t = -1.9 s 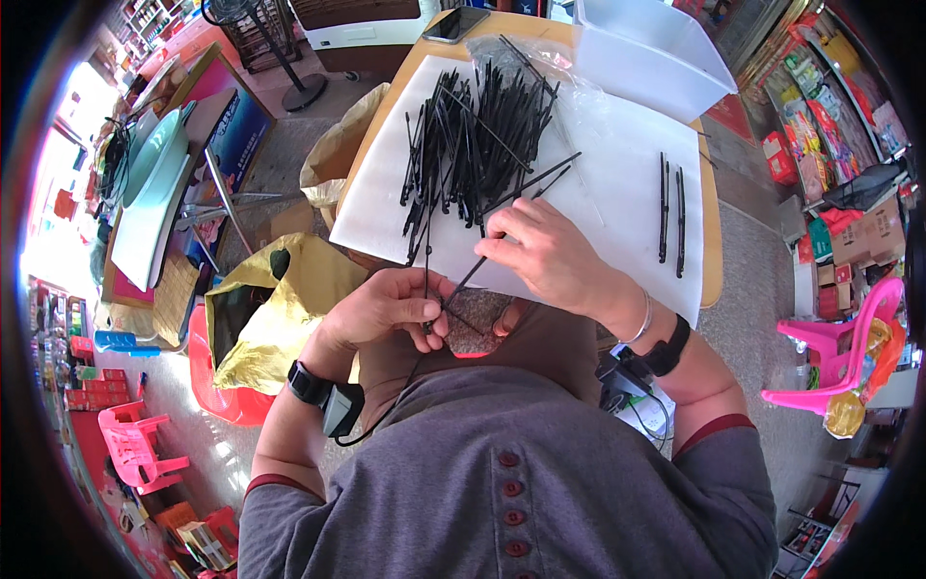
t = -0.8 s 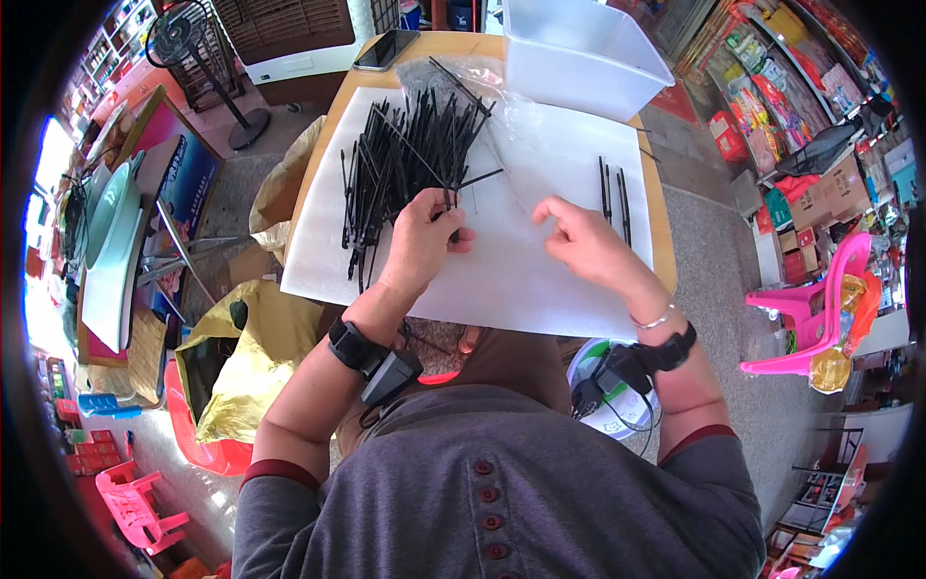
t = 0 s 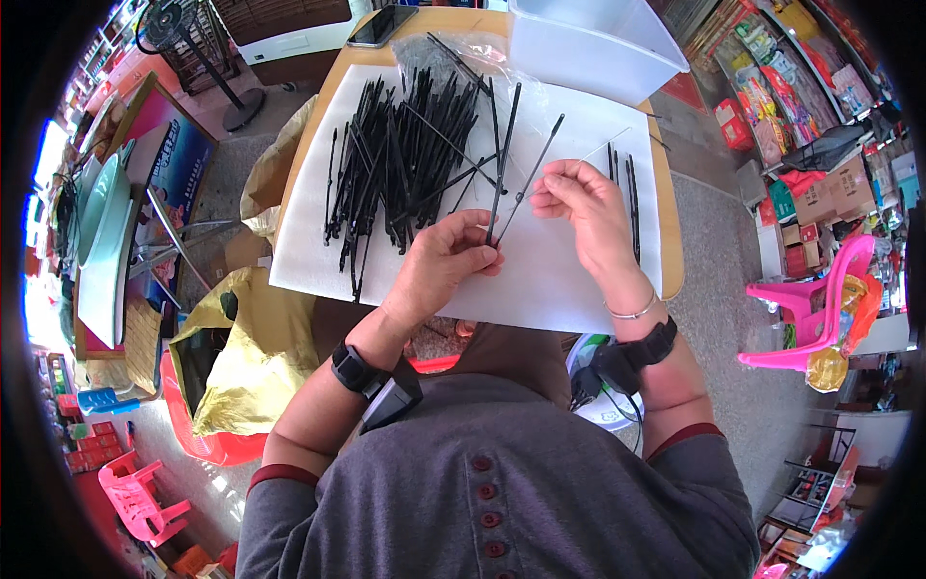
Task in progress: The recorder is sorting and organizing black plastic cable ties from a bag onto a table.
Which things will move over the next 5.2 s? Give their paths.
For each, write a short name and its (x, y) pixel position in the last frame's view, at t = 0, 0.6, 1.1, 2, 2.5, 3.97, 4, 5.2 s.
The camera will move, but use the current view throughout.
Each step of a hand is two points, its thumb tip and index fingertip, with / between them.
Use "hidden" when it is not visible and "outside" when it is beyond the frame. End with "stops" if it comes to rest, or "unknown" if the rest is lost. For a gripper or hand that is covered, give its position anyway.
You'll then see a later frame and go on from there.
black hinged rib: (506, 188) (496, 192) (498, 199) (533, 252) (540, 338) (604, 268) (616, 257) (624, 209)
black hinged rib: (493, 127) (493, 127) (493, 127) (493, 127) (493, 127) (493, 127) (493, 127) (514, 161)
thin metal wire: (572, 165) (554, 176) (541, 183) (537, 187) hidden hidden hidden hidden
left hand: (490, 252)/(495, 225) (481, 255)/(488, 226) (479, 258)/(488, 229) (498, 256)/(487, 255) (518, 267)/(516, 266) (534, 277)/(528, 257) (541, 281)/(538, 259) (500, 220)/(499, 213)
right hand: (554, 175)/(544, 174) (528, 199)/(519, 199) (524, 203)/(514, 201) (526, 213)/(514, 206) (541, 246)/(527, 245) (555, 217)/(572, 187) (579, 206)/(592, 188) (530, 197)/(529, 186)

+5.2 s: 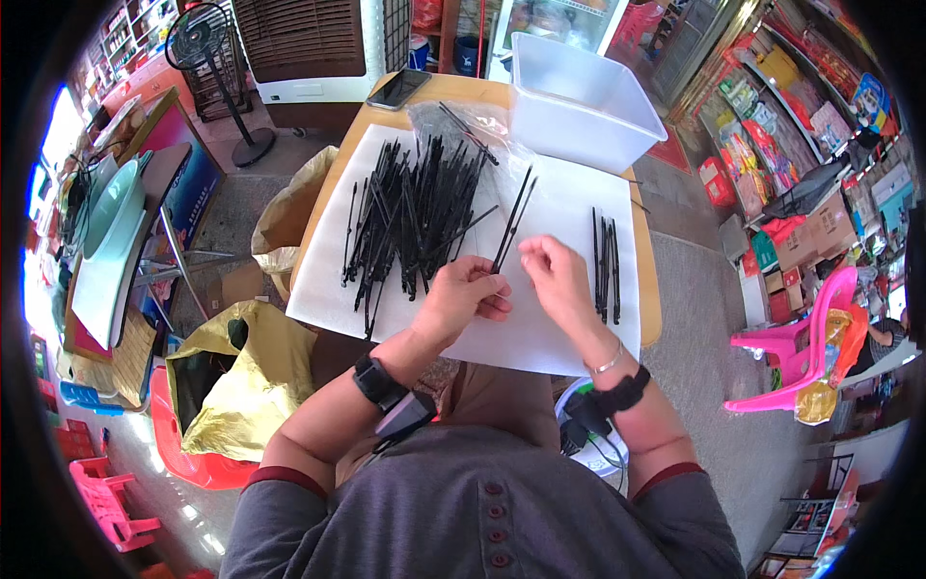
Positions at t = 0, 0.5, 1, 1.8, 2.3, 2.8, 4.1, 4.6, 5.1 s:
black hinged rib: (512, 224) (473, 224) (466, 198) (478, 215) (486, 217) (500, 238) (513, 246) (519, 250) (519, 253)
thin metal wire: hidden (524, 247) (554, 213) (559, 187) (568, 189) (557, 215) (537, 228) stops
thin metal wire: hidden hidden (540, 219) (530, 274) stops
left hand: (498, 275)/(497, 269) (474, 267)/(482, 262) (478, 242)/(485, 244) (479, 258)/(484, 260) (482, 263)/(487, 262) (487, 274)/(493, 257) (485, 285)/(495, 252) (489, 288)/(500, 257) (491, 290)/(502, 260)
right hand: (525, 256)/(524, 246) (537, 259)/(543, 259) (573, 216)/(576, 213) (556, 182)/(549, 176) (557, 200)/(551, 200) (539, 229)/(533, 225) (524, 241)/(520, 238) stops

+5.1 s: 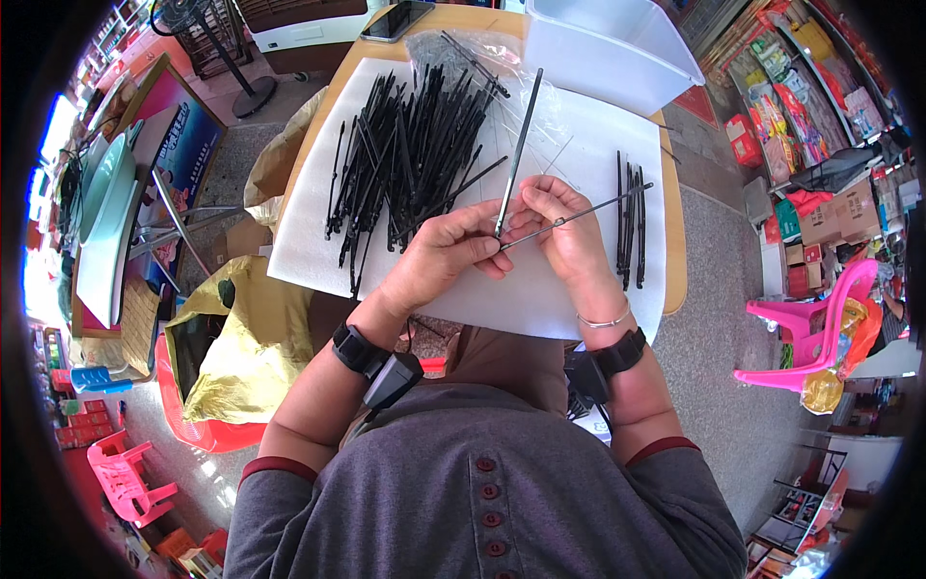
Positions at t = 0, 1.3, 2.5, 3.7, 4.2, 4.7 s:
black hinged rib: (530, 200) (510, 209) (507, 216) (633, 228) stops
black hinged rib: (472, 181) (472, 181) (472, 181) (454, 198) (424, 223) (474, 193)
left hand: (495, 241)/(510, 207) (503, 227)/(502, 220) (507, 240)/(513, 228) (373, 218)/(377, 213) (425, 256)/(436, 246) (440, 261)/(437, 234)
right hand: (532, 187)/(525, 187) (540, 200)/(533, 205) (530, 211)/(526, 213) (446, 224)/(432, 211) (455, 238)/(446, 228) (448, 213)/(454, 196)

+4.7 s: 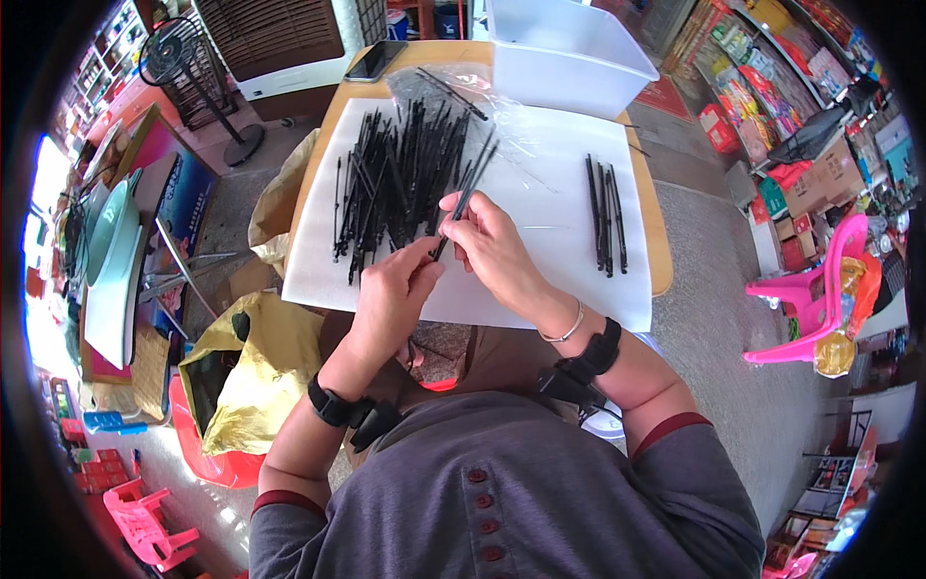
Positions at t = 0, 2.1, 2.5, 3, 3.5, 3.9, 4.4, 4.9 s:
black hinged rib: (462, 206) (469, 192) (469, 196) (476, 194) (491, 205) (497, 211) (508, 216) (495, 207)
thin metal wire: hidden (558, 177) (565, 226) (573, 179) (534, 197) (529, 199) (523, 203) (532, 202)
left hand: (439, 271)/(434, 247) (471, 236)/(473, 230) (469, 242)/(470, 231) (473, 259)/(478, 231) (477, 264)/(484, 231) (481, 270)/(491, 239) (483, 277)/(495, 248) (484, 264)/(484, 255)
right hand: (441, 226)/(445, 212) (558, 176)/(547, 166) (564, 204)/(552, 191) (569, 181)/(561, 176) (524, 208)/(514, 209) (522, 213)/(512, 211) stops

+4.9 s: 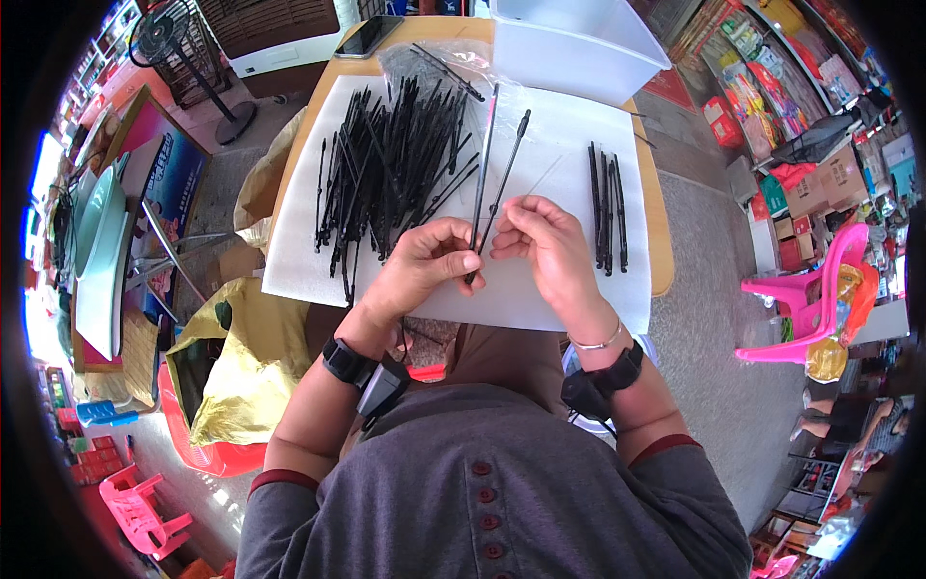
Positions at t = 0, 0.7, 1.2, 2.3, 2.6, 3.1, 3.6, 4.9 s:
black hinged rib: (489, 195) (485, 202) (492, 208) (488, 236) (483, 238) (487, 246) (535, 203) (611, 211)
black hinged rib: hidden hidden hidden (436, 208) (436, 208) (436, 208) (436, 208) (448, 187)
left hand: (476, 257)/(475, 247) (474, 276)/(479, 244) (477, 281)/(482, 249) (496, 250)/(495, 247) (495, 255)/(493, 248) (499, 252)/(506, 237) (515, 261)/(510, 242) (432, 223)/(423, 195)
right hand: (521, 205)/(510, 207) (527, 211)/(517, 212) (516, 215)/(503, 212) (516, 224)/(509, 225) (531, 218)/(519, 214) (518, 221)/(512, 217) (518, 216)/(529, 194) (443, 171)/(456, 145)

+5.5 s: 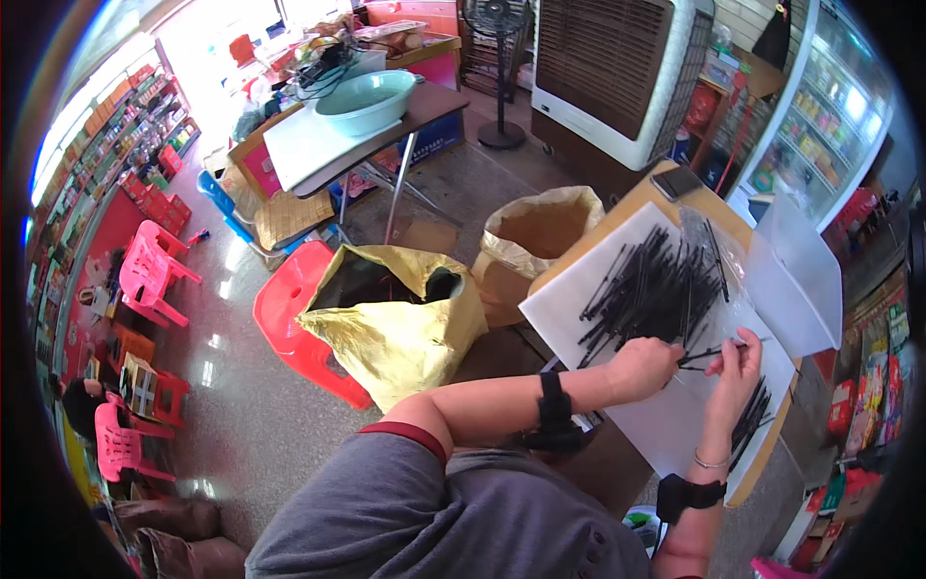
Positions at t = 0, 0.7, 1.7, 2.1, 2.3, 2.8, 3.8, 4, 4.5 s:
black hinged rib: (702, 355) (685, 350) (697, 360) (674, 333) (681, 314) (681, 320) (693, 333) stops
thin metal wire: hidden hidden hidden hidden hidden hidden (744, 354) (725, 358) (740, 374)
left hand: (668, 370)/(663, 363) (640, 339)/(640, 332) (660, 383)/(661, 385) (658, 355)/(662, 356) (666, 347)/(670, 346) (666, 354)/(665, 350) (668, 365)/(668, 359) stops
right hand: (725, 343)/(739, 326) (680, 348)/(666, 349) (685, 373)/(679, 362) (666, 352)/(671, 354) (675, 350)/(675, 348) (702, 348)/(708, 353) (741, 354)/(735, 356) (727, 358)/(722, 367) (730, 377)/(727, 379)

